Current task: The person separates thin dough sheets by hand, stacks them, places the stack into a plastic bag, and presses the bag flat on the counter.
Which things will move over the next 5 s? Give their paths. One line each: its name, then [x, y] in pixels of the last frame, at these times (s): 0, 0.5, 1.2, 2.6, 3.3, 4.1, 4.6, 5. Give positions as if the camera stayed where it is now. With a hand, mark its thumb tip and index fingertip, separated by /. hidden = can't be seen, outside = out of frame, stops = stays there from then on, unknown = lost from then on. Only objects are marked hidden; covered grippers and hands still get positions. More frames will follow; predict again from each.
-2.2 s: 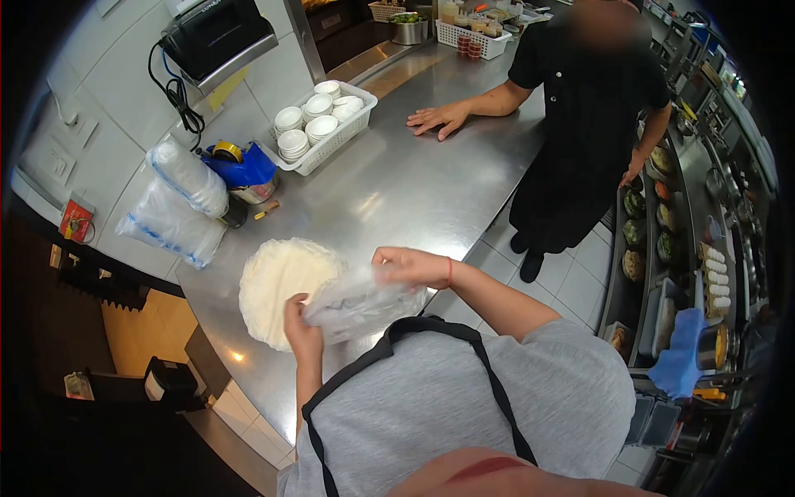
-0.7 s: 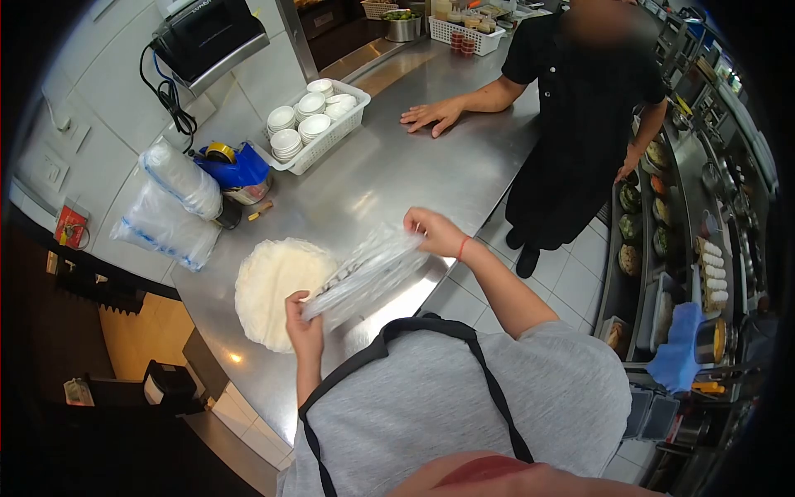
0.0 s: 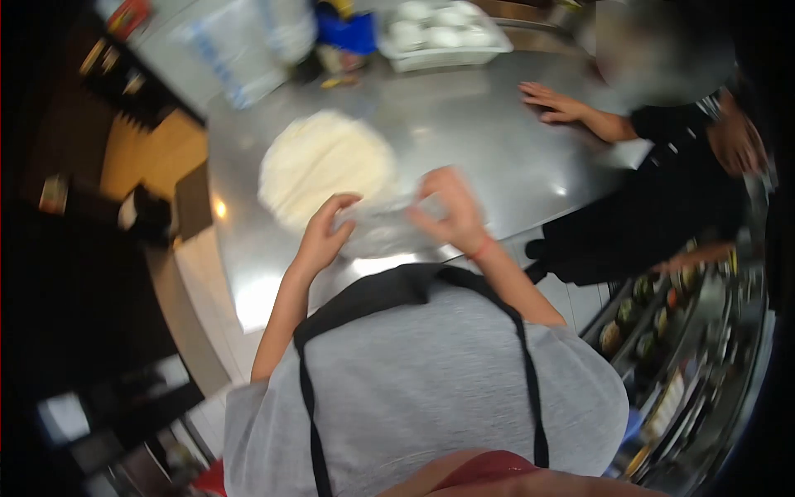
clear plastic bag marked 20/L: [383, 227] [422, 221] [385, 181] [350, 185] [318, 137] [313, 136] [316, 147] [316, 149]
left hand: [352, 226]/[357, 200] [378, 227]/[383, 200] [327, 208]/[329, 199] [307, 192]/[307, 178] [291, 146]/[276, 143] [293, 153]/[291, 135] [295, 167]/[293, 147] [291, 168]/[286, 147]
right hand: [415, 208]/[422, 193] [385, 246]/[381, 240] [412, 148]/[442, 115] [366, 192]/[358, 167] [321, 125]/[333, 108] [325, 135]/[328, 120] [337, 150]/[338, 137] [338, 151]/[346, 145]

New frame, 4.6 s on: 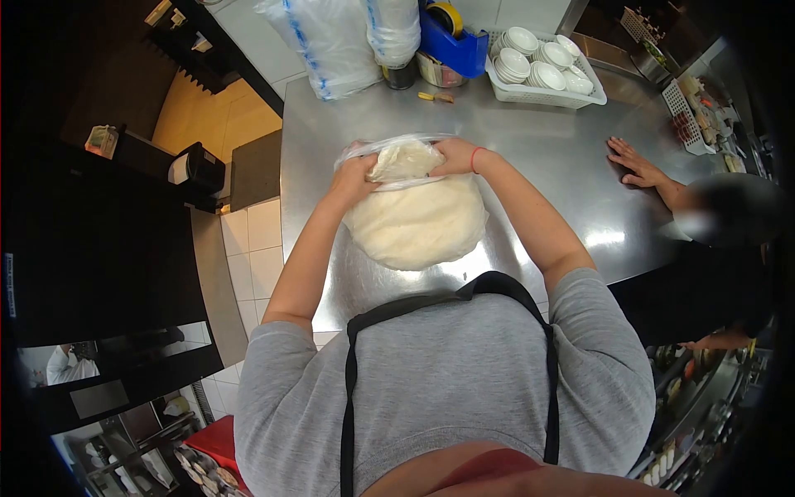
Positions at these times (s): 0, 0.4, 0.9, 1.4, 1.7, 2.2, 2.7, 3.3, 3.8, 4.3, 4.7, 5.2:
clear plastic bag marked 20/L: [402, 163] [403, 165] [404, 176] [410, 185] [412, 163] [411, 160] [408, 159] [394, 147] [394, 147] [396, 149] [397, 145] [448, 142]
stack of thin round dough sheets: [414, 209] [412, 208] [411, 219] [413, 195] [425, 222] [424, 214] [421, 215] [402, 190] [418, 187] [432, 206] [447, 194] [493, 178]
left hand: [381, 183]/[382, 162] [376, 183]/[373, 159] [369, 193]/[363, 178] [358, 205]/[366, 177] [358, 196]/[362, 165] [412, 194]/[400, 162] [465, 238]/[455, 200] [415, 194]/[412, 157] [454, 206]/[457, 167] [375, 190]/[369, 165] [360, 196]/[354, 189] [415, 200]/[408, 196]
right hand: [430, 177]/[430, 161] [431, 179]/[437, 171] [442, 185]/[444, 173] [469, 197]/[456, 180] [467, 169]/[454, 151] [471, 197]/[486, 191] [473, 196]/[475, 191] [460, 199]/[451, 198] [440, 173]/[414, 171] [457, 182]/[429, 176] [474, 181]/[444, 173] [521, 165]/[490, 146]

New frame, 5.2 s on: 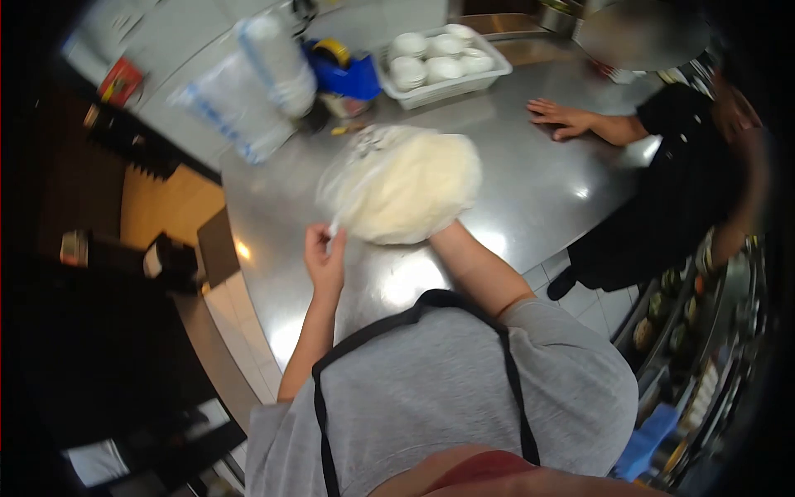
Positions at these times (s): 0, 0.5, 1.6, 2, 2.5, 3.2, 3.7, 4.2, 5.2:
clear plastic bag marked 20/L: [358, 168] [360, 172] [397, 217] [417, 229] [426, 215] [408, 215] stops
stack of thin round dough sheets: [407, 185] [405, 196] [396, 218] [413, 227] [421, 214] [407, 212] stops
left hand: [341, 231]/[334, 229] [407, 175]/[405, 162] [425, 305]/[416, 303] [412, 306]/[403, 307] [373, 209]/[378, 209] [448, 239]/[454, 228] [422, 230]/[430, 226] [430, 238]/[432, 244] [406, 223]/[408, 231]
right hand: [430, 163]/[396, 157] [422, 165]/[389, 159] [451, 218]/[441, 207] [538, 247]/[538, 215] [515, 260]/[506, 248] [445, 233]/[435, 231] [442, 240]/[440, 236] [450, 242]/[448, 238] [472, 233]/[471, 243]

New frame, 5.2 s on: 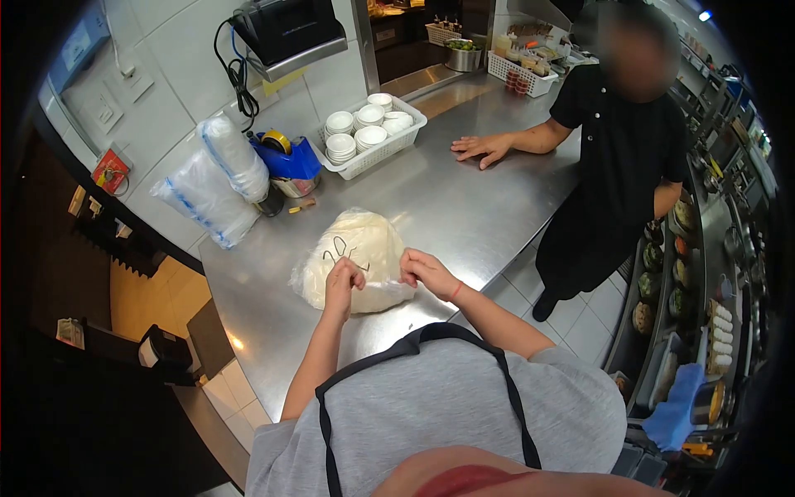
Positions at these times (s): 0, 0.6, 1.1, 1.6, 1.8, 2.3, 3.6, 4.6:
clear plastic bag marked 20/L: [355, 261] [351, 263] [353, 262] [354, 264] [355, 265] [361, 265] [355, 268] [349, 276]
left hand: [352, 269]/[355, 275] [391, 279]/[391, 272] [386, 281]/[383, 268] [384, 286]/[387, 282] [378, 280]/[379, 280] [360, 265]/[352, 250] [348, 254]/[337, 235] [342, 243]/[335, 225]
right hand: [406, 263]/[408, 272] [395, 280]/[387, 271] [398, 285]/[394, 283] [385, 278]/[386, 276] [392, 278]/[392, 273] [398, 267]/[396, 243] [349, 259]/[341, 236] [342, 265]/[334, 252]

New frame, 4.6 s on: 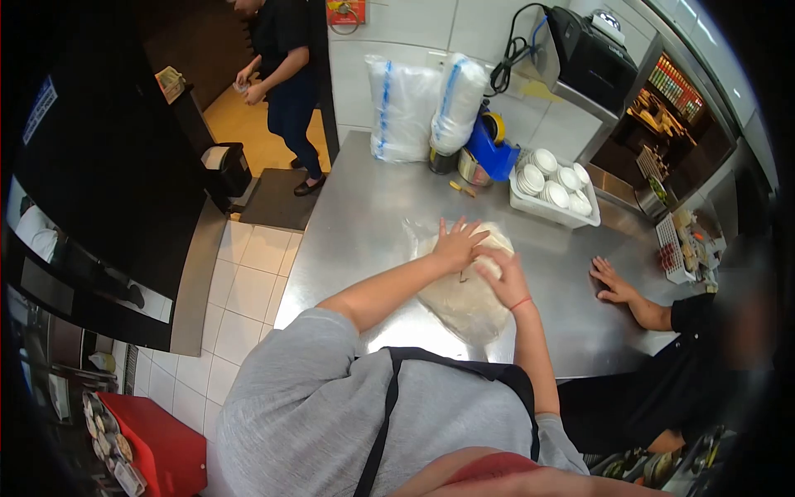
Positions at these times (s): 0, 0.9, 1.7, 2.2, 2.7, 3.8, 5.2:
left hand: [479, 251]/[485, 233] [471, 274]/[472, 247] unknown
right hand: [475, 271]/[475, 255] [470, 260]/[482, 239] [463, 331]/[462, 309] [482, 259]/[496, 235] [468, 266]/[482, 246] [478, 272]/[487, 257] [460, 311]/[467, 282]

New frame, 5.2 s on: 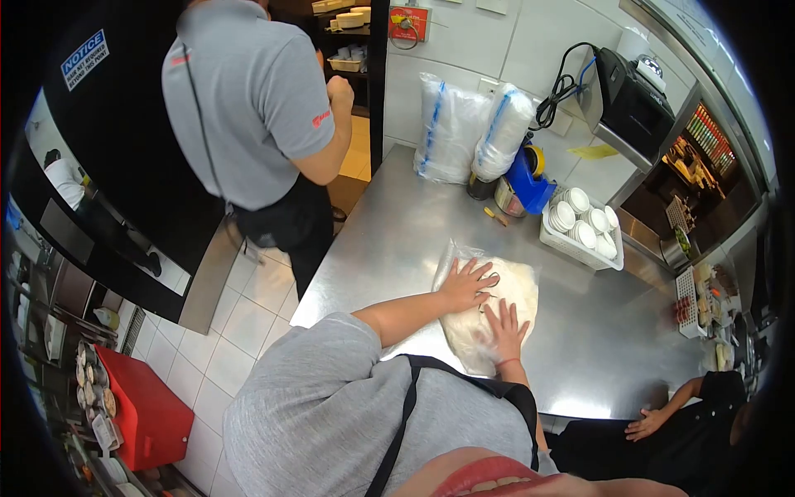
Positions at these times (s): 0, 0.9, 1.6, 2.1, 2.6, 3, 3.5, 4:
left hand: [487, 297]/[497, 276] [492, 319]/[499, 287] [476, 352]/[496, 346] [502, 291]/[510, 270] [508, 285]/[518, 256] [489, 295]/[494, 271] [470, 282]/[469, 260] unknown
right hand: [476, 334]/[488, 307] [496, 294]/[510, 273] [496, 295]/[511, 275] [474, 333]/[489, 312] [505, 292]/[522, 274] [497, 287]/[513, 270] [502, 294]/[518, 277] [511, 309]/[527, 294]

